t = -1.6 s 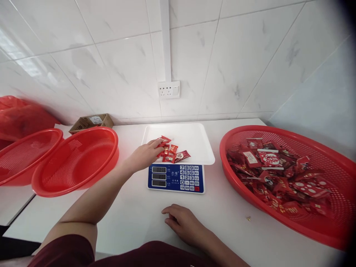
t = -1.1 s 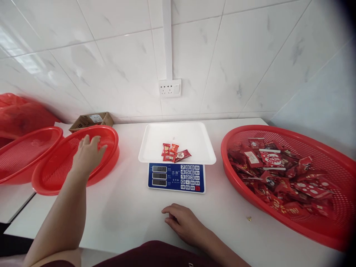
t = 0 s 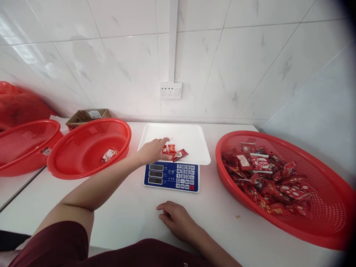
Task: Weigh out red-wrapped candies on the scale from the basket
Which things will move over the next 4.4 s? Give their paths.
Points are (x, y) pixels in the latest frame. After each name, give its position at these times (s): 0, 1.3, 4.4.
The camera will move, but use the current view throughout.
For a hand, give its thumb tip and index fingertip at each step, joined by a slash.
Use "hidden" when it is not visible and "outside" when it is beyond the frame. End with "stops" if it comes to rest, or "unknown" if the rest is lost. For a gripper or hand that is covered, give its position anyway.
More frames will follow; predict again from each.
long dark red candy packet: (180, 154) (180, 151) (111, 141)
left hand: (170, 156)/(168, 141) (179, 154)/(180, 154) (155, 146)/(158, 142)
right hand: (161, 215)/(155, 210) (162, 216)/(155, 210) (239, 141)/(236, 142)

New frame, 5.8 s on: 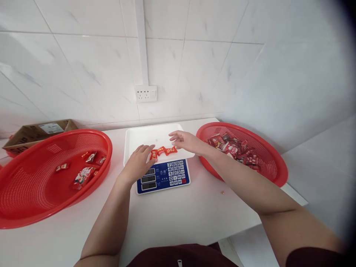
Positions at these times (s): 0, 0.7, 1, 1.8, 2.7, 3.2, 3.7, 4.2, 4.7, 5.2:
dark red and black candy: hidden hidden hidden (211, 136) (151, 149) (149, 156) (150, 160) (150, 155) stops
red candy packet with white logo: hidden hidden hidden (220, 150) (181, 167) (177, 152) (171, 154) (165, 155) stops
left hand: (156, 158)/(156, 146) (154, 150)/(150, 144) (154, 150)/(151, 144) (163, 153)/(162, 144) (147, 143)/(150, 144) (147, 149)/(148, 150) (146, 152)/(149, 149) (145, 150)/(146, 148) (148, 150)/(149, 151) (141, 144)/(142, 143)
right hand: (172, 144)/(168, 137) (213, 138)/(208, 133) (233, 147)/(230, 146) (210, 140)/(211, 140) (170, 151)/(170, 152) (177, 145)/(177, 140) (173, 149)/(176, 147) (175, 163)/(169, 158) (166, 173)/(160, 171) (215, 151)/(210, 146)

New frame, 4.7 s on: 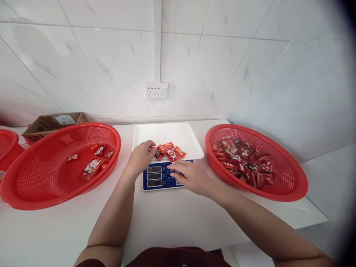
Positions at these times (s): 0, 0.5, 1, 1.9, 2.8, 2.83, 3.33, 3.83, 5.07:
left hand: (156, 147)/(156, 148) (150, 141)/(150, 140) (150, 139)/(148, 136) (151, 139)/(148, 136) (152, 140)/(150, 137) (152, 140)/(150, 138) (155, 141)/(153, 139) (156, 142)/(154, 138) (157, 144)/(156, 140)
right hand: (173, 172)/(167, 169) (226, 153)/(220, 148) (242, 164)/(239, 163) (228, 142)/(226, 144) (241, 150)/(240, 139) (244, 149)/(242, 138) (247, 177)/(250, 178) (264, 182)/(264, 177) (243, 178)/(241, 177)

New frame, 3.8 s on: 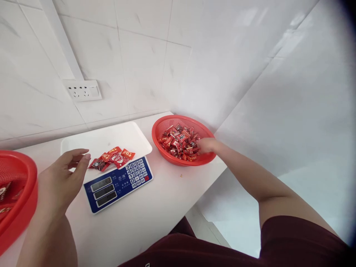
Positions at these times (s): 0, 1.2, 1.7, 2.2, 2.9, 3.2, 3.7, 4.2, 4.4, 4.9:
red and white candy packet: hidden hidden hidden hidden (135, 131) (102, 146) stops
orange-red candies with gold lettering: hidden (184, 155) (190, 138) (174, 140) (143, 145) (135, 151) (160, 191) (160, 194) (158, 194) (141, 207)
left hand: (88, 156)/(87, 152) (89, 158)/(90, 153) (80, 157)/(80, 152) (82, 157)/(83, 153) (82, 159)/(85, 154) (85, 160)/(86, 154) (126, 163)/(114, 142) (129, 157)/(123, 144) (115, 154)/(111, 144) (139, 215)/(135, 205)
right hand: (198, 156)/(197, 152) (184, 159)/(183, 159) (184, 144)/(188, 144) unknown

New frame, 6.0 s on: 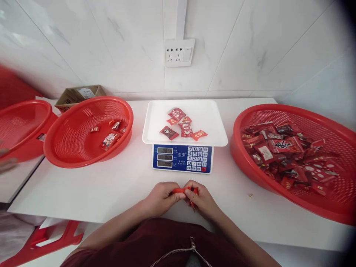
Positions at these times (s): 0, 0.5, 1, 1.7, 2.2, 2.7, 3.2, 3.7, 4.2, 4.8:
small orange-red candy: (199, 134) (199, 134) (199, 134) (199, 134) (199, 134) (199, 134) (199, 134) (199, 134) (199, 134) (161, 113)
dark red and black candy: (169, 133) hidden hidden (169, 128) (134, 133) (79, 142) stops
red candy packet with white logo: (186, 130) (186, 130) (186, 130) (186, 130) (186, 130) (186, 130) (184, 129) (152, 106) hidden hidden
red and white candy packet: (177, 114) (177, 114) (177, 114) (177, 114) (177, 114) (177, 114) (177, 115) (154, 104) (119, 132) (119, 132)
orange-red candies with gold lettering: (183, 191) (189, 193) (190, 196) (187, 199) (185, 200) (183, 202) (183, 203) (180, 206) stops
left hand: (185, 196)/(182, 202) (195, 149)/(193, 131) (188, 134)/(190, 119) (171, 133)/(173, 121) (107, 121)/(103, 116) unknown
right hand: (184, 191)/(186, 197) (193, 184)/(194, 192) (193, 187)/(194, 196) (190, 189)/(191, 197) (187, 189)/(189, 197) (186, 192)/(186, 198) (186, 193)/(187, 198) (182, 196)/(185, 200) stops

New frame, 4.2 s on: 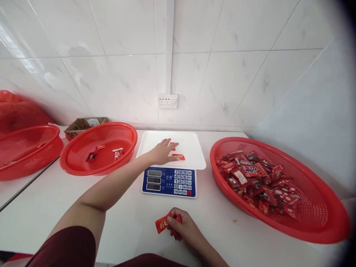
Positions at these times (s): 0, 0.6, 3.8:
small orange-red candy: (179, 157) (152, 139) (88, 163)
orange-red candies with gold lettering: (162, 224) (163, 225) (163, 152)
left hand: (178, 158)/(177, 144) (150, 140)/(152, 139) (145, 152)/(146, 148)
right hand: (166, 215)/(170, 223) (166, 215)/(171, 223) (189, 155)/(189, 154)

